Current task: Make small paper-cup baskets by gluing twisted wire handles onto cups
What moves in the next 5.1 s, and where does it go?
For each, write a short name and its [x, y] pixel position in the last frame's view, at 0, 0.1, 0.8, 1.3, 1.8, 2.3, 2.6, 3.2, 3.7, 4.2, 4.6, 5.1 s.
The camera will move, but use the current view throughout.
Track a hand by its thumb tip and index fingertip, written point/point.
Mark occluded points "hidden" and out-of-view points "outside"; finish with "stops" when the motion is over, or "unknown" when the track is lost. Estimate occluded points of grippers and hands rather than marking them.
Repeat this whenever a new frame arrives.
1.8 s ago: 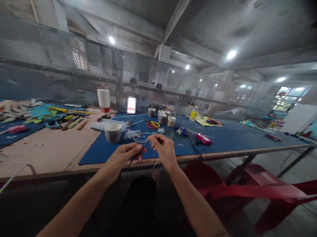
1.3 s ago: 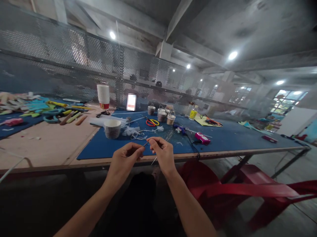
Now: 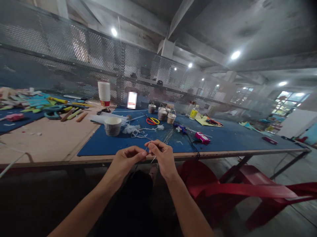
left hand: [148, 152]/[146, 156] [148, 153]/[145, 156] [149, 156]/[148, 158] [148, 156]/[147, 159] [150, 158]/[145, 158] [149, 158]/[146, 159] [149, 158]/[147, 157] [147, 155]/[145, 151] [143, 155]/[144, 153] [139, 151]/[138, 152] [138, 155]/[137, 154] [143, 155]/[144, 162]
right hand: [150, 144]/[145, 145] [149, 144]/[145, 146] [150, 147]/[146, 149] [150, 147]/[146, 149] [149, 149]/[145, 151] [149, 149]/[145, 150] [149, 149]/[145, 151] [149, 151]/[147, 152] [147, 156]/[147, 155] [150, 158]/[147, 155] [144, 154]/[143, 151] [147, 153]/[146, 153]

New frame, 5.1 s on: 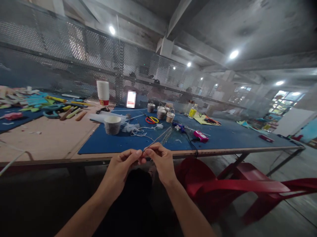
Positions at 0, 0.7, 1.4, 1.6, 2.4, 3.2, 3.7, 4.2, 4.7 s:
twisted wire handle: [151, 144] [148, 143] [147, 141] [147, 142] [148, 142] [149, 141] [150, 140] [151, 142] [150, 137]
left hand: [142, 152]/[143, 159] [146, 155]/[144, 156] [144, 155]/[143, 157] [145, 153]/[144, 154] [144, 153]/[144, 154] [145, 152]/[145, 153] [145, 153]/[146, 154] [146, 155]/[146, 159] [148, 148]/[148, 151]

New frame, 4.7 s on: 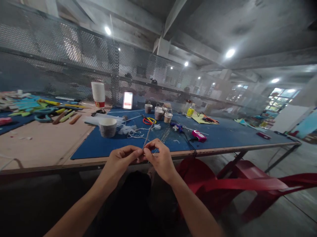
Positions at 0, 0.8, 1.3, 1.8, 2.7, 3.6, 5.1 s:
twisted wire handle: [146, 140] [158, 117] [156, 122] [154, 123] [144, 108] stops
blue hot glue gun: [177, 127] [177, 127] [177, 127] [177, 124] [161, 103] [157, 116] [157, 117]
left hand: [143, 150]/[144, 154] [155, 124]/[155, 125] [154, 122]/[154, 123] [152, 122]/[151, 123] [144, 115]/[143, 116] stops
right hand: [146, 149]/[145, 150] [157, 123]/[156, 123] [176, 126]/[179, 125] [179, 126]/[182, 128] [162, 111]/[162, 111] [155, 119]/[156, 122] [155, 119]/[155, 121]

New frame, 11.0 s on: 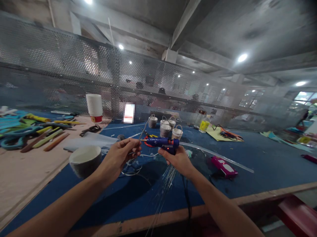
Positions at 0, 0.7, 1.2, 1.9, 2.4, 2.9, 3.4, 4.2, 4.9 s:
right hand: [159, 150]/[164, 156] [159, 150]/[164, 157] [158, 151]/[163, 156] [159, 150]/[163, 155] [159, 150]/[165, 157] [162, 147]/[162, 150] [160, 149]/[163, 156] [160, 148]/[161, 152] [159, 150]/[164, 155]

